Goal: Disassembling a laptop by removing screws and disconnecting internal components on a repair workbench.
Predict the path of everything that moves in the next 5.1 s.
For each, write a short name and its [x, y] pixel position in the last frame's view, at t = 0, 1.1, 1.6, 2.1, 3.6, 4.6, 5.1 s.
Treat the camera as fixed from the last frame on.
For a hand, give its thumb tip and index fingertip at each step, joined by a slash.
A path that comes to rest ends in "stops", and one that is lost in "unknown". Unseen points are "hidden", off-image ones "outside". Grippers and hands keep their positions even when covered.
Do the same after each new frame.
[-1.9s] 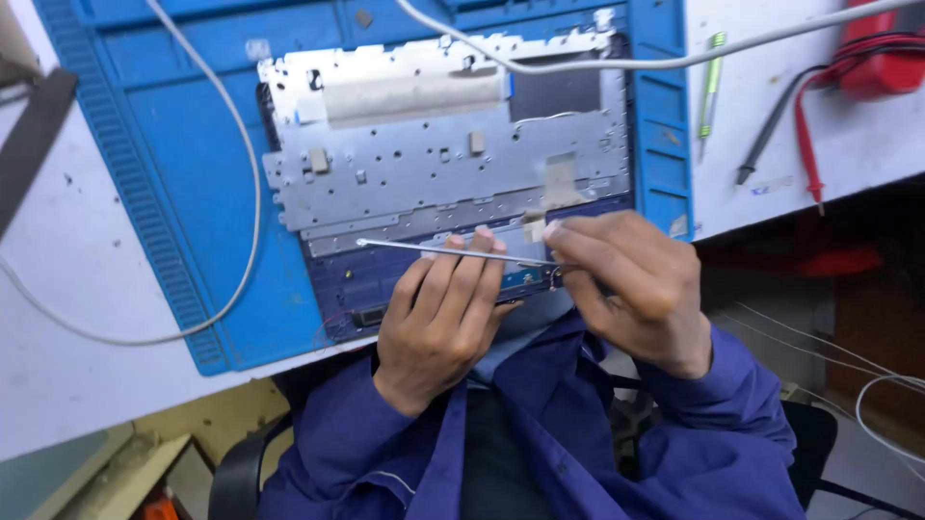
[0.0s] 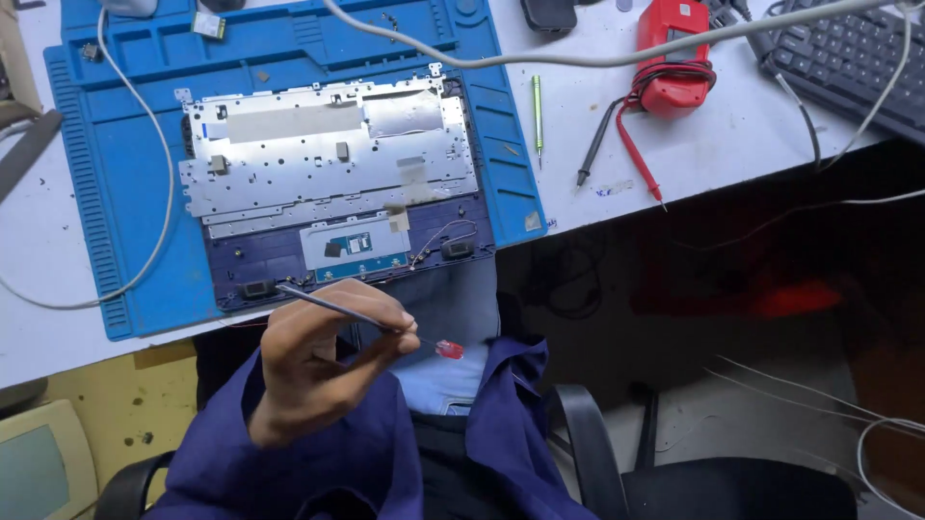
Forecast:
long screwdriver with red handle: [373, 321] [395, 268] [391, 346] [265, 375] [347, 369] [619, 115] [613, 147]
clear plastic tub of screws and parts: hidden hidden outside outside [514, 116] stops
left hand: [415, 336]/[404, 323] [429, 294]/[416, 282] [426, 373]/[422, 353] [283, 384]/[301, 363] [368, 397]/[331, 357] [406, 278]/[401, 272] [427, 191]/[444, 167]

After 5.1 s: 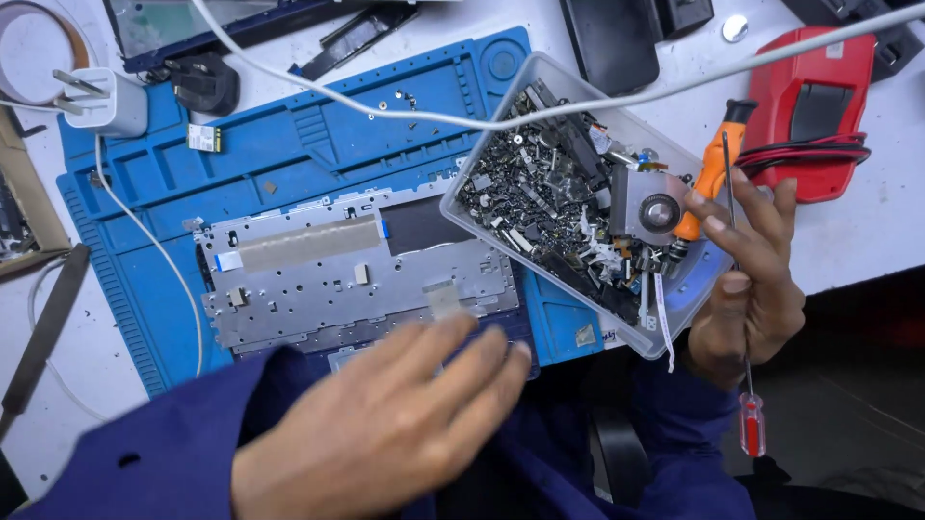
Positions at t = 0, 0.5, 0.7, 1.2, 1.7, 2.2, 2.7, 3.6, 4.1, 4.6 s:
long screwdriver with red handle: [741, 296] [742, 279] [744, 271] [740, 281] [752, 290] [752, 288] [750, 285] [785, 393] [803, 453] [669, 373]
clear plastic tub of screws and parts: [593, 205] [622, 205] [623, 200] [605, 216] [612, 216] [617, 216] [617, 218] [596, 202] stops
left hand: [501, 387]/[521, 351] [538, 183]/[526, 192] [542, 159]/[523, 187] [562, 255]/[527, 246] [535, 205]/[526, 207] [541, 200]/[516, 216] [538, 190]/[524, 206] [484, 396]/[487, 377] outside/[531, 470] [401, 505]/[414, 479]
right hand: [733, 277]/[711, 230] [730, 266]/[710, 228] [729, 261]/[708, 227] [723, 260]/[701, 227] [727, 258]/[706, 223] [729, 258]/[708, 221] [727, 260]/[706, 222] [725, 337]/[758, 315] [654, 371]/[628, 310] [569, 295]/[568, 252]

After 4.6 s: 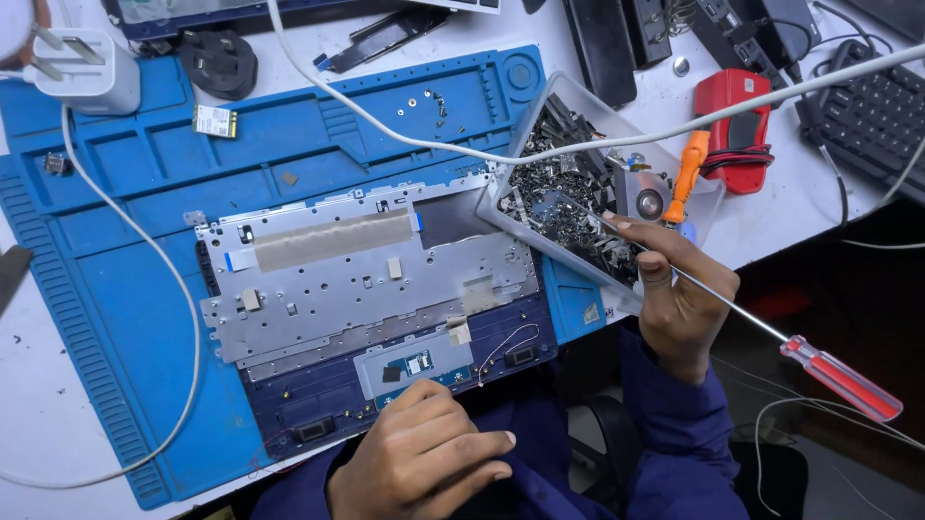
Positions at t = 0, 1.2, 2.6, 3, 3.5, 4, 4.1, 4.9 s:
long screwdriver with red handle: [730, 306] [586, 353] [582, 467] [574, 477] [607, 479] [515, 493] [529, 485] [535, 460]
left hand: [509, 466]/[511, 442] [444, 436]/[436, 372] [399, 377]/[427, 374] [397, 376]/[419, 365] [439, 402]/[458, 395] [458, 420]/[480, 409] [457, 420]/[479, 413] [455, 421]/[478, 421]
right hand: [644, 255]/[619, 225] [588, 356]/[547, 360] [552, 479]/[528, 425] [550, 490]/[525, 430] [531, 450]/[529, 425] [463, 420]/[459, 413] stops

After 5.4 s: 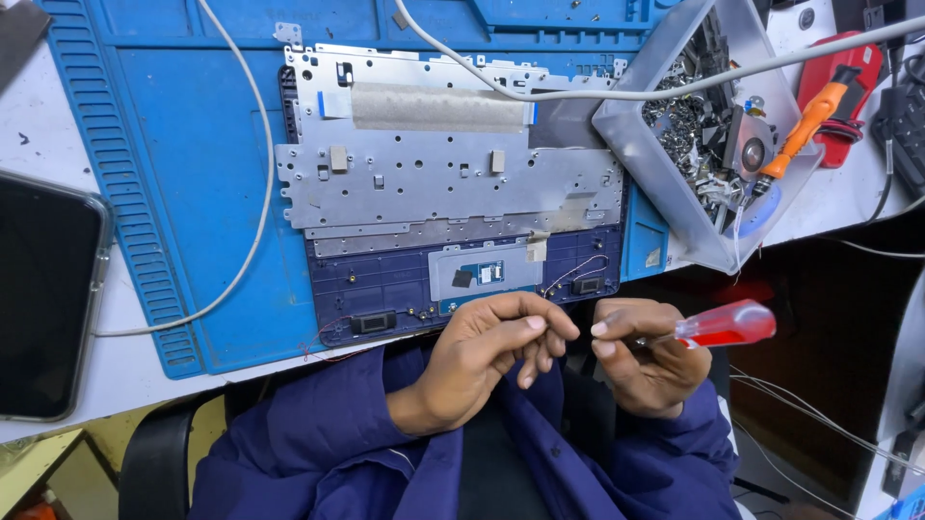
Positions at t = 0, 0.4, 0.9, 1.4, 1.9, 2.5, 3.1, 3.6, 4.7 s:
long screwdriver with red handle: [685, 334] [645, 234] [666, 301] [669, 286] [727, 394] [687, 364] [684, 382] [688, 378] [697, 399]
left hand: [539, 323]/[572, 334] [540, 309]/[557, 336] [561, 332]/[565, 325] [530, 332]/[538, 333] [480, 322]/[465, 323] [474, 328]/[468, 322] [491, 315]/[480, 286] [481, 320]/[483, 300] [486, 325]/[496, 309]
right hand: [602, 335]/[607, 328] [595, 329]/[586, 327] [575, 336]/[578, 324] [592, 337]/[600, 318] [795, 437]/[760, 402] [610, 322]/[593, 288] [696, 398]/[648, 355] [718, 399]/[672, 364] [676, 427]/[652, 373]

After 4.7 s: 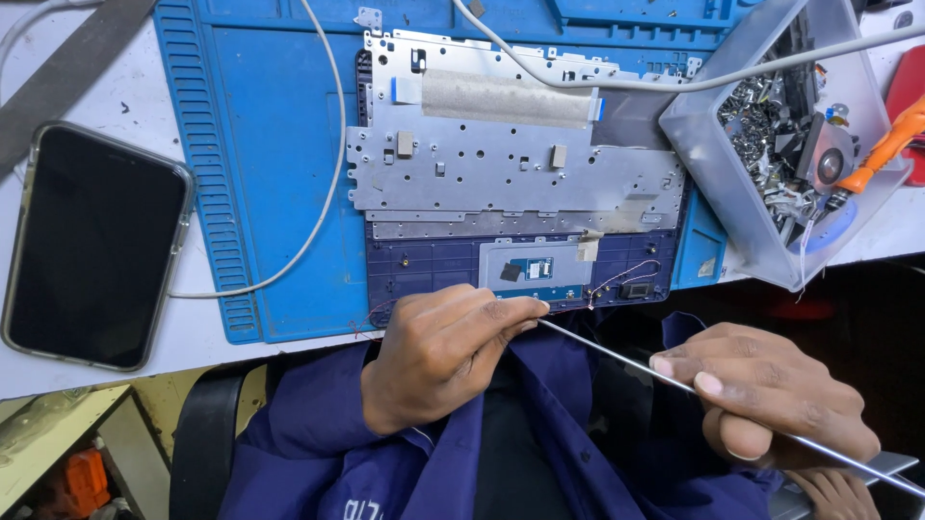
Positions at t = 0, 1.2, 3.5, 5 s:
long screwdriver with red handle: [752, 415] [782, 366] [761, 325] [661, 380]
left hand: [531, 319]/[543, 304] [535, 287]/[549, 268] [549, 268]/[556, 255] [677, 394]/[611, 388]
right hand: [728, 440]/[702, 383] [905, 425]/[894, 409] [754, 334]/[741, 330] [701, 392]/[689, 364]

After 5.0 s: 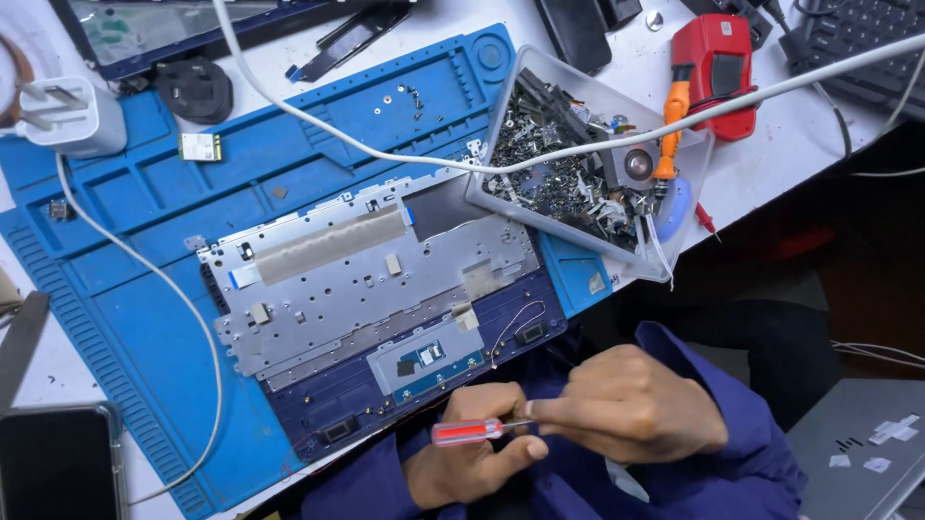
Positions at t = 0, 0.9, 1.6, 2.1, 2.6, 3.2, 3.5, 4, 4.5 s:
long screwdriver with red handle: [528, 423] [542, 393] [536, 394] [531, 392] [527, 394] [511, 400] [481, 422] [467, 482] [437, 500]
left hand: [540, 433]/[513, 438] [523, 407]/[481, 433] [521, 408]/[480, 430] [523, 398]/[480, 426] [513, 402]/[482, 425] [497, 410]/[479, 425] [484, 420]/[469, 428] [467, 492]/[460, 480] [437, 513]/[436, 497]
right hand: [551, 426]/[533, 404] [561, 171]/[578, 167] [557, 167]/[564, 172] [559, 166]/[563, 169] [564, 162]/[566, 168] [561, 162]/[573, 165] [600, 142]/[606, 160] [419, 337]/[438, 340] [419, 330]/[427, 349]

